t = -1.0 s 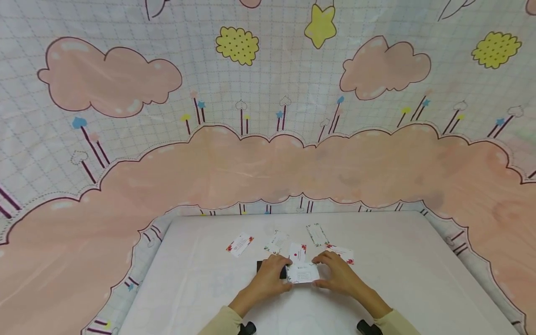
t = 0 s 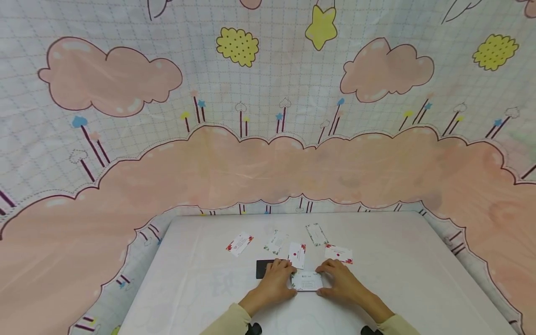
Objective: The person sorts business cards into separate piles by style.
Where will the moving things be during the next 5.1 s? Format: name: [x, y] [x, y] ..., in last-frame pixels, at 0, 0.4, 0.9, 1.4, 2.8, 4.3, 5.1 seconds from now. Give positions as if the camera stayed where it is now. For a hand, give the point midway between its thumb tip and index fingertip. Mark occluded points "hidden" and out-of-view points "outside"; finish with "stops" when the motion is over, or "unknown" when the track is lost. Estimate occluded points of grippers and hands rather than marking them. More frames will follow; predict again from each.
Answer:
left hand: [291, 282] [290, 284] [290, 283] [288, 277] [264, 248] stops
right hand: [310, 282] [310, 283] [310, 283] [310, 275] [295, 242] [280, 234] [280, 238]

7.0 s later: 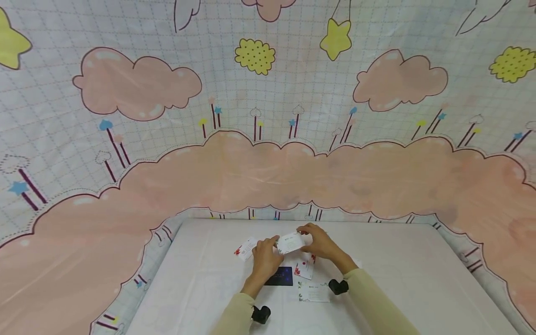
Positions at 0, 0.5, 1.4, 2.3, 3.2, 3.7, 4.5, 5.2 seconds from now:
white card with green leaves: [290, 243] [296, 246] [310, 262] [316, 285] stops
left hand: [276, 246] [283, 248] [294, 263] [300, 286] [301, 290] [298, 285] [299, 283] [282, 268]
right hand: [293, 240] [301, 245] [315, 262] [321, 286] [321, 290] [318, 286] [320, 284] [324, 269]

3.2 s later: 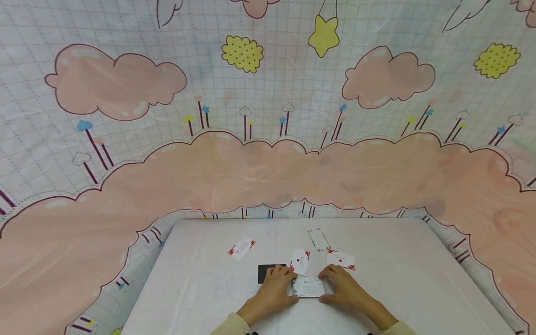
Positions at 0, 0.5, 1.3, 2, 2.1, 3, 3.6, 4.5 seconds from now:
left hand: [293, 288] [290, 283] [290, 281] [273, 266] [270, 264] [249, 256] [269, 247] [286, 263]
right hand: [312, 288] [310, 285] [311, 282] [315, 267] [315, 265] [299, 250] [302, 244] [301, 253]

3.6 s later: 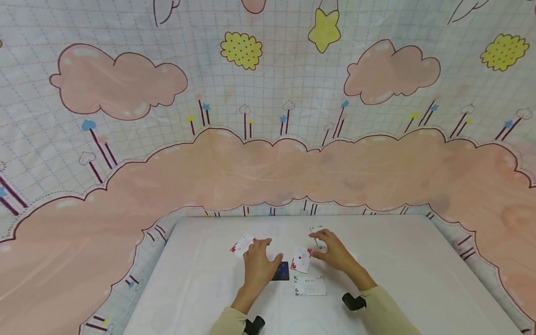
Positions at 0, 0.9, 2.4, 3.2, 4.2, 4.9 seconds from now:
left hand: [271, 247] [289, 263] [290, 263] [286, 258] [284, 259] [278, 256]
right hand: [304, 244] [303, 253] [304, 255] [304, 249] [301, 257] [297, 252]

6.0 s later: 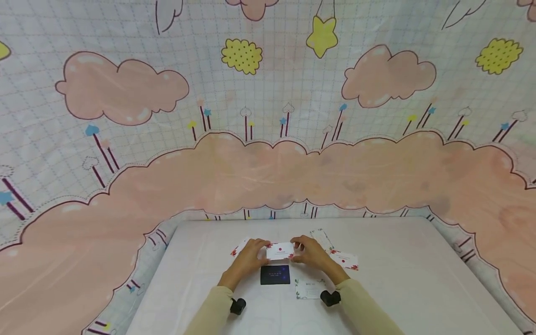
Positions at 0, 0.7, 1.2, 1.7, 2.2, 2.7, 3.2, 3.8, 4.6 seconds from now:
left hand: [265, 251] [264, 255] [264, 255] [261, 254] [255, 250] [243, 248] [236, 251] stops
right hand: [285, 250] [284, 255] [284, 256] [287, 254] [286, 245] [278, 237] [267, 236] [260, 240] [254, 243]

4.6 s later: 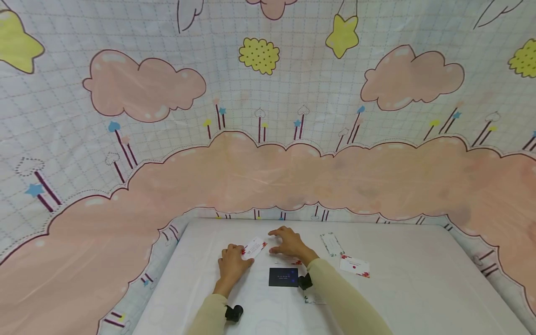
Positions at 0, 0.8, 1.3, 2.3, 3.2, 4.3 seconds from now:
white card with red flowers: [254, 248] [254, 247] [255, 248] [255, 248] [257, 245] [276, 246]
left hand: [243, 254] [242, 254] [243, 255] [244, 252] [246, 248] [261, 247]
right hand: [263, 243] [259, 245] [260, 245] [258, 245] [261, 240] [280, 244]

